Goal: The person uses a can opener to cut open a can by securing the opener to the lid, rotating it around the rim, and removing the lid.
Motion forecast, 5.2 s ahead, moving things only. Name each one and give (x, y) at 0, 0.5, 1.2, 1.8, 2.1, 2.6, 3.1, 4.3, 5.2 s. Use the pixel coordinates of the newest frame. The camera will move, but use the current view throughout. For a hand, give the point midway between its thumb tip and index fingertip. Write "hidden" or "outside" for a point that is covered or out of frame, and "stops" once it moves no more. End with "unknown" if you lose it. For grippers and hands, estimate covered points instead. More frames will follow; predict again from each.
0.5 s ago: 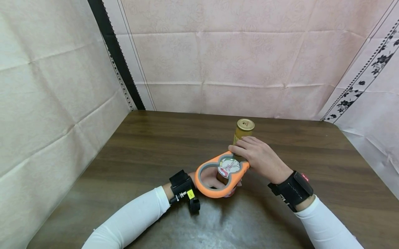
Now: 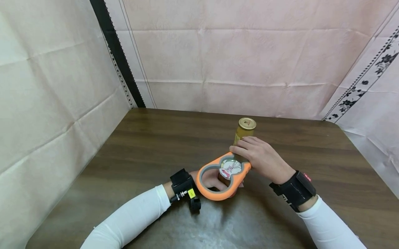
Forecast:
orange and gray jar opener: (230, 171) (230, 170) (230, 168) (230, 166) (230, 163) (233, 152) (236, 143) (241, 149) (250, 158)
white jar lid with printed top: (231, 167) (230, 166) (231, 164) (231, 163) (230, 161) (233, 154) (235, 148) (241, 153) (249, 158)
right hand: (235, 155) (232, 156) (231, 158) (231, 159) (231, 158) (237, 157) (240, 160) (242, 170) (246, 176)

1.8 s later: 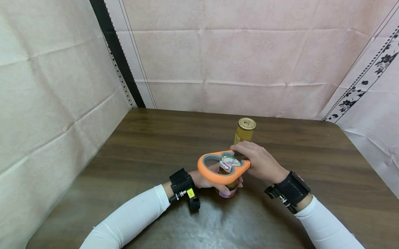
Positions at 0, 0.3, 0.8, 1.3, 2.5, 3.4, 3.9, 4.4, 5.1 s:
orange and gray jar opener: (229, 166) (229, 163) (233, 152) (236, 143) (240, 149) (249, 158) (252, 162) (253, 164) (254, 168)
white jar lid with printed top: (230, 163) (229, 161) (232, 154) (235, 148) (240, 153) (249, 158) (251, 161) (252, 162) (254, 164)
right hand: (230, 159) (230, 158) (237, 157) (239, 160) (242, 170) (245, 176) (247, 182) unknown

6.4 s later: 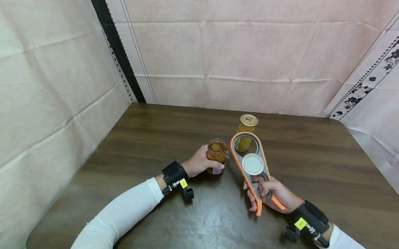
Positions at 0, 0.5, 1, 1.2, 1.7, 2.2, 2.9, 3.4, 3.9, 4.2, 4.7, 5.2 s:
orange and gray jar opener: (254, 168) (254, 168) (253, 169) (253, 169) (251, 169) (250, 169) (249, 170) (241, 172) (241, 173) (238, 177) (236, 184) (231, 183)
glass jar of brown fruit: (216, 156) (212, 149) (210, 145) (208, 142) (207, 138) (207, 135) (206, 131) stops
white jar lid with printed top: (252, 164) (252, 164) (252, 165) (252, 164) (250, 165) (249, 165) (247, 166) (240, 168) (240, 169) (237, 172) (235, 178) (229, 177)
left hand: (224, 159) (220, 152) (217, 145) (215, 142) (214, 135) (214, 131) (212, 128) (211, 129) (210, 129) stops
right hand: (252, 192) (251, 191) (251, 192) (251, 192) (250, 193) (249, 193) (248, 193) (242, 193) (243, 195) (242, 198) (240, 201) (236, 200)

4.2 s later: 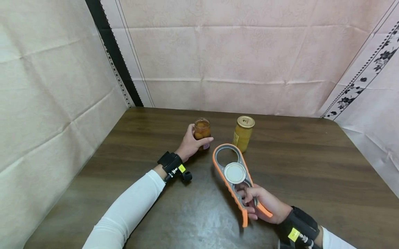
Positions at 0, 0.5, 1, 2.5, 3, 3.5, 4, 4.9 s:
orange and gray jar opener: (236, 178) (235, 185) (230, 184) (236, 175) (235, 177) (234, 178) (234, 178) (234, 167)
white jar lid with printed top: (235, 173) (233, 178) (228, 178) (234, 171) (234, 172) (233, 173) (234, 179) (234, 179)
right hand: (241, 198) (238, 201) (235, 200) (246, 185) (247, 189) (247, 190) (248, 190) (249, 173)

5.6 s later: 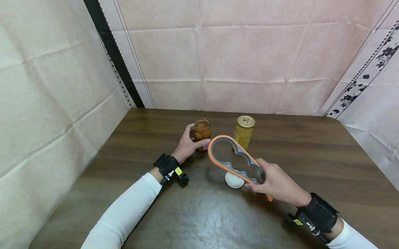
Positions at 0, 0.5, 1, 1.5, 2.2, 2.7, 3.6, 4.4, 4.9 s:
orange and gray jar opener: (238, 163) (246, 152) (261, 142) (264, 145) (261, 142) (261, 140) (258, 143) (256, 147) (257, 148)
yellow jar with gold lid: (243, 133) (243, 133) (243, 133) (243, 133) (243, 133) (243, 134) (241, 135) (235, 139) (233, 142)
left hand: (202, 131) (194, 133) (219, 149) (229, 145) (236, 133) (242, 131) (245, 136) (237, 137) (237, 139)
right hand: (247, 178) (256, 172) (268, 162) (270, 155) (269, 147) (268, 144) (266, 148) (261, 150) (262, 150)

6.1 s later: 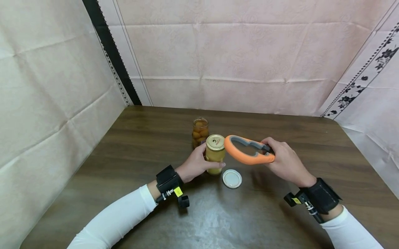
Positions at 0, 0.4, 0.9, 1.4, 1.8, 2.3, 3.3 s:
orange and gray jar opener: (252, 151) (251, 152) (248, 155) (247, 156) (243, 158) (237, 157) (219, 162)
yellow jar with gold lid: (215, 154) (210, 159) (210, 164) (210, 165) (210, 165) (212, 168) (215, 173)
left hand: (222, 154) (216, 159) (216, 165) (216, 166) (217, 167) (219, 171) (226, 174)
right hand: (259, 152) (258, 154) (255, 156) (253, 157) (250, 156) (251, 151) (241, 150)

